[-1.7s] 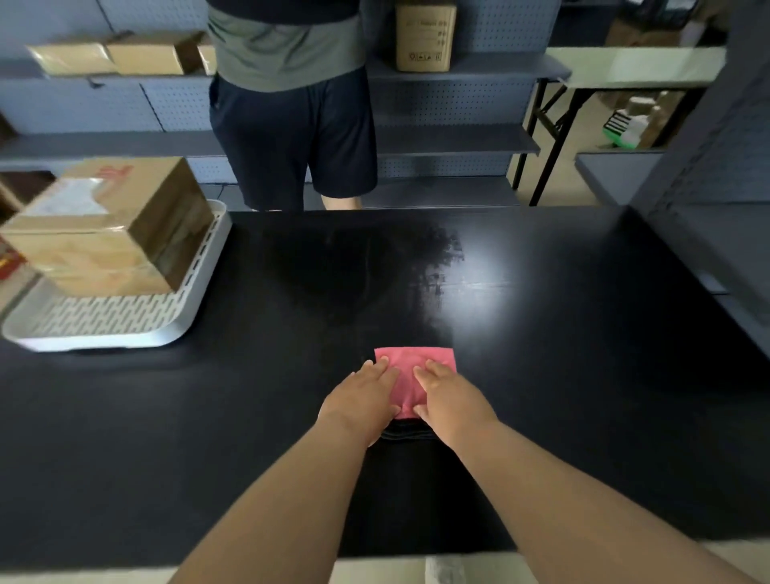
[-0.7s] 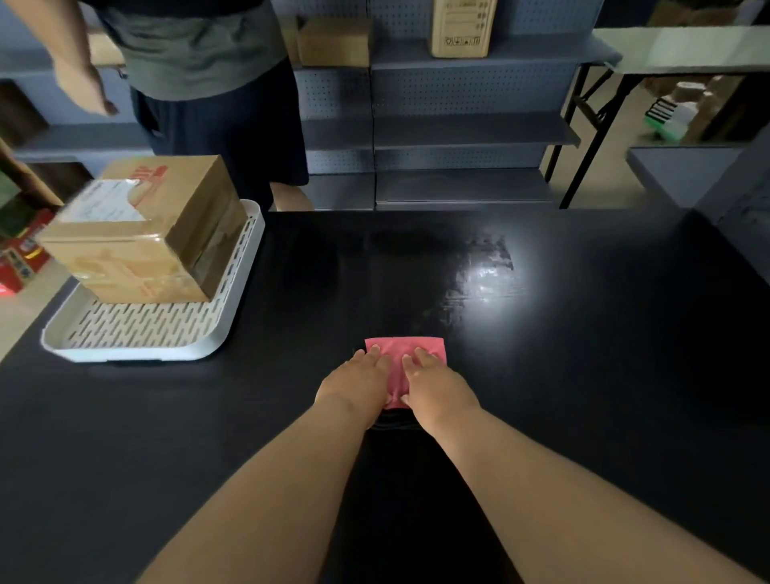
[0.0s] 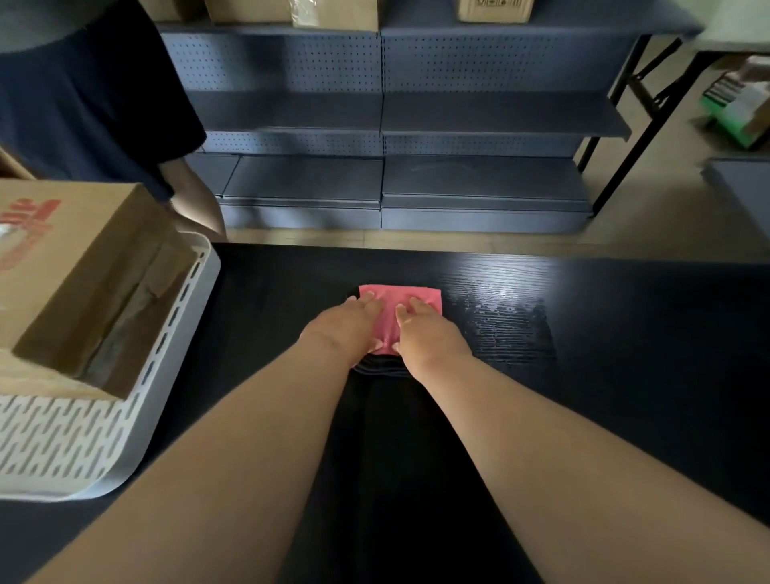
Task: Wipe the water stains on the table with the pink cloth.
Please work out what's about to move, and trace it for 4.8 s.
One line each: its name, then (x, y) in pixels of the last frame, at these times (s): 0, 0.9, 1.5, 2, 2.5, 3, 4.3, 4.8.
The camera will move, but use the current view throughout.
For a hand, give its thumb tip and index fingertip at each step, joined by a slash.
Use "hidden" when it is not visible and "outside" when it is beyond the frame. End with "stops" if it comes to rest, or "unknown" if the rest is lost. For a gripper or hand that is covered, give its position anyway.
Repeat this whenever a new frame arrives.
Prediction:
pink cloth: (396, 321) (395, 346) (354, 562) outside outside (312, 350) (294, 439) outside
left hand: (377, 335)/(382, 286) (376, 364)/(381, 313) outside/(339, 508) outside outside/(256, 548) (286, 361)/(301, 315) (266, 459)/(283, 399) outside
right hand: (404, 337)/(398, 294) (404, 369)/(399, 319) outside/(364, 515) outside outside/(281, 553) (319, 375)/(318, 321) (298, 468)/(304, 406) outside

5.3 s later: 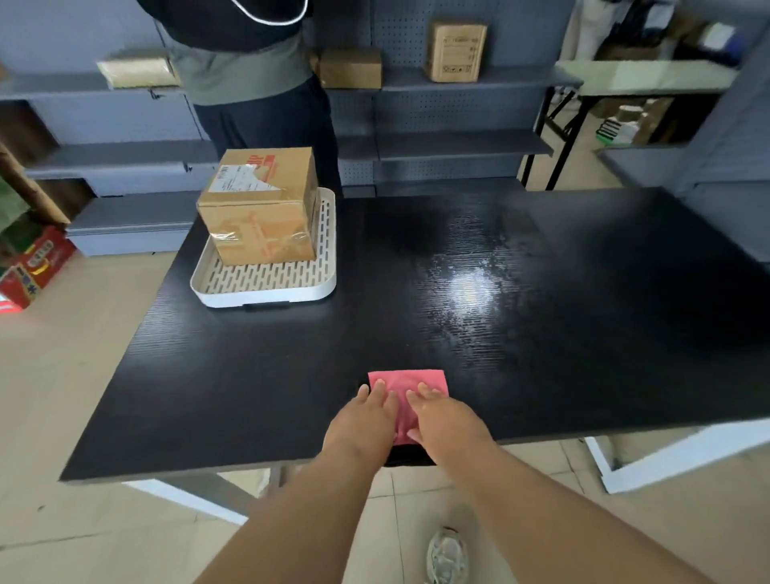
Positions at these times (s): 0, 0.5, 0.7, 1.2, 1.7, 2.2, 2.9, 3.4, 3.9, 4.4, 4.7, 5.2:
pink cloth: (407, 408) (471, 355) (469, 310) (458, 221) (460, 215) (503, 282) (583, 397) (560, 313) (520, 220) (510, 203) (518, 214) (560, 292)
left hand: (383, 426)/(394, 375) (454, 360)/(461, 330) (455, 313)/(460, 289) (449, 225)/(450, 208) (449, 224)/(448, 209) (492, 293)/(490, 269) (571, 403)/(565, 369) (550, 319)/(546, 294) (514, 226)/(509, 211) (502, 212)/(498, 198) (509, 221)/(505, 206) (552, 300)/(544, 277)
right hand: (409, 424)/(405, 381) (468, 373)/(470, 334) (465, 327)/(467, 295) (458, 223)/(459, 217) (462, 220)/(458, 204) (507, 291)/(500, 267) (587, 415)/(573, 372) (563, 323)/(553, 294) (522, 225)/(516, 208) (514, 208)/(508, 193) (525, 220)/(516, 203) (568, 300)/(556, 278)

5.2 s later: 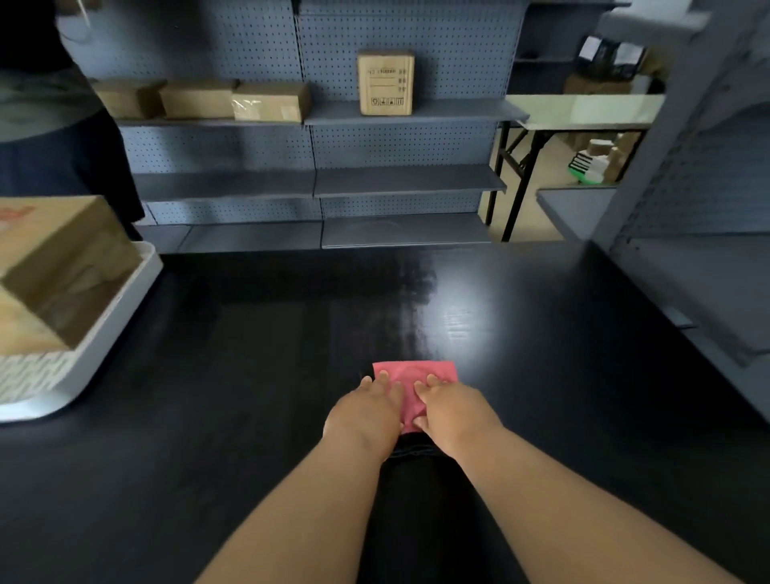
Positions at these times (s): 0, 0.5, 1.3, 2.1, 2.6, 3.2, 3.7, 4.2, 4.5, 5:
pink cloth: (413, 397) outside (365, 474) (367, 308) (380, 266) (401, 265) (439, 302) (442, 347) (416, 396) (325, 510)
left hand: (395, 412)/(397, 372) outside/(365, 582) (333, 492)/(348, 438) (350, 315)/(354, 291) (368, 272)/(370, 256) (382, 268)/(388, 256) (420, 308)/(425, 289) (425, 354)/(427, 328) (396, 409)/(401, 373) (292, 535)/(308, 476)
right hand: (416, 413)/(415, 373) outside (368, 492)/(369, 438) (376, 311)/(366, 288) (380, 266)/(380, 251) (402, 264)/(402, 253) (441, 301)/(441, 286) (444, 351)/(446, 332) (418, 405)/(425, 382) (325, 522)/(339, 472)

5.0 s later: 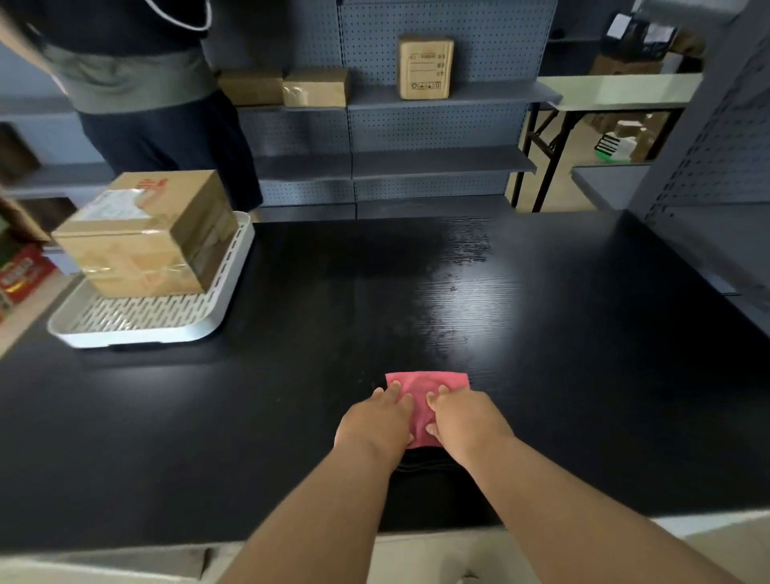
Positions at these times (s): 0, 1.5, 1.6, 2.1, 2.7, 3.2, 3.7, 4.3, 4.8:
pink cloth: (425, 411) (415, 363) (416, 340) (411, 250) (410, 235) (438, 292) (505, 464) (520, 469) (495, 340)
left hand: (405, 424)/(409, 388) (395, 373)/(400, 343) (398, 349)/(402, 323) (397, 260)/(398, 243) (401, 243)/(396, 232) (425, 302)/(421, 284) (482, 480)/(478, 439) (484, 487)/(501, 439) (479, 345)/(478, 322)
right hand: (428, 417)/(430, 387) (417, 369)/(416, 340) (417, 344)/(416, 318) (414, 249)/(412, 239) (418, 234)/(413, 226) (443, 293)/(439, 276) (515, 472)/(503, 432) (536, 468)/(515, 428) (509, 342)/(497, 323)

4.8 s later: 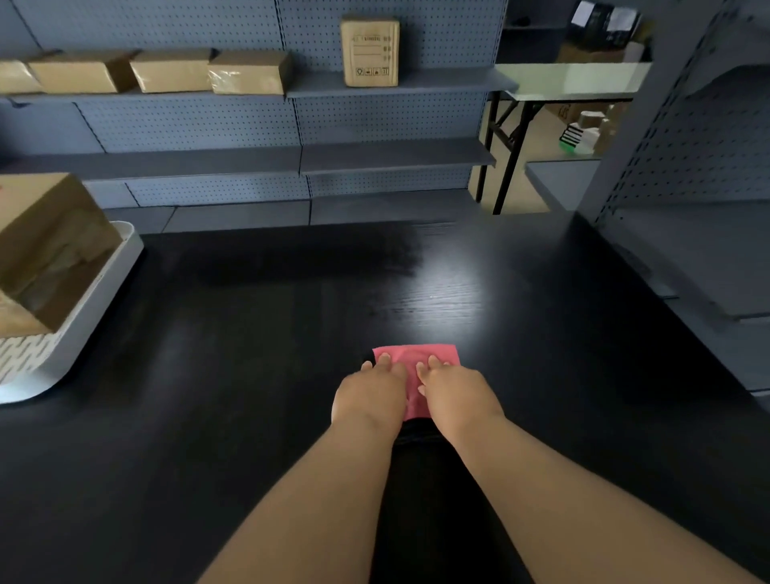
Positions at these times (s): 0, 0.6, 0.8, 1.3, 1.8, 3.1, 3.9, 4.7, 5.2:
pink cloth: (415, 382) (412, 268) (414, 249) (416, 233) (425, 293) (182, 490) (286, 386) (329, 245) (329, 261)
left hand: (393, 391)/(396, 359) (397, 269)/(398, 254) (401, 250)/(400, 236) (405, 237)/(402, 227) (412, 299)/(409, 282) (149, 517)/(172, 456) (262, 395)/(278, 354) (313, 253)/(318, 231) (312, 270)/(316, 249)
right hand: (431, 384)/(422, 358) (425, 268)/(413, 248) (425, 249)/(416, 231) (424, 229)/(418, 218) (434, 288)/(428, 272) (205, 492)/(210, 440) (305, 385)/(304, 354) (341, 241)/(336, 229) (348, 260)/(335, 243)

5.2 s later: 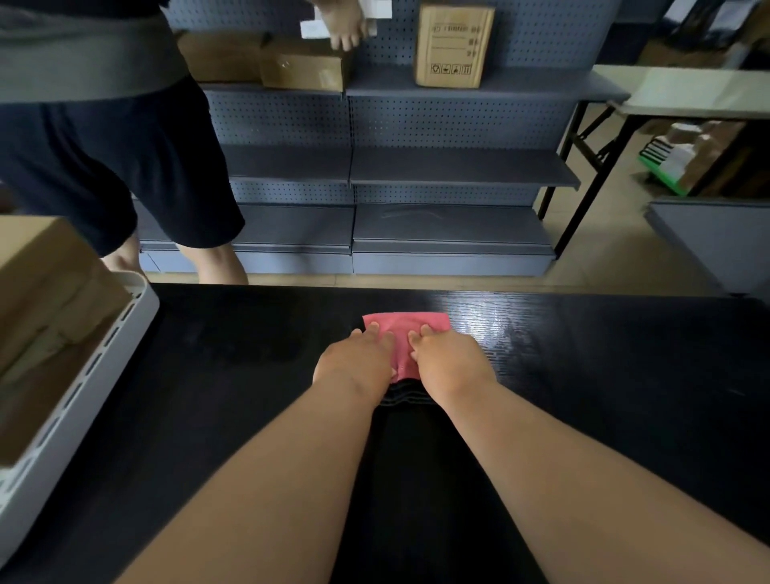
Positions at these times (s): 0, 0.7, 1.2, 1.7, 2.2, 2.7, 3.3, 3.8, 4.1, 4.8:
pink cloth: (404, 348) outside outside outside (304, 351) (307, 311) (325, 465) outside outside (540, 514)
left hand: (383, 363)/(387, 326) outside outside outside/(254, 559) (280, 370)/(290, 330) (290, 326)/(293, 295) (292, 496)/(304, 436) outside outside (515, 532)/(513, 476)
right hand: (433, 352)/(413, 319) outside outside outside/(301, 580) (318, 351)/(318, 342) (322, 306)/(315, 292) (352, 471)/(339, 430) outside outside (556, 515)/(536, 475)

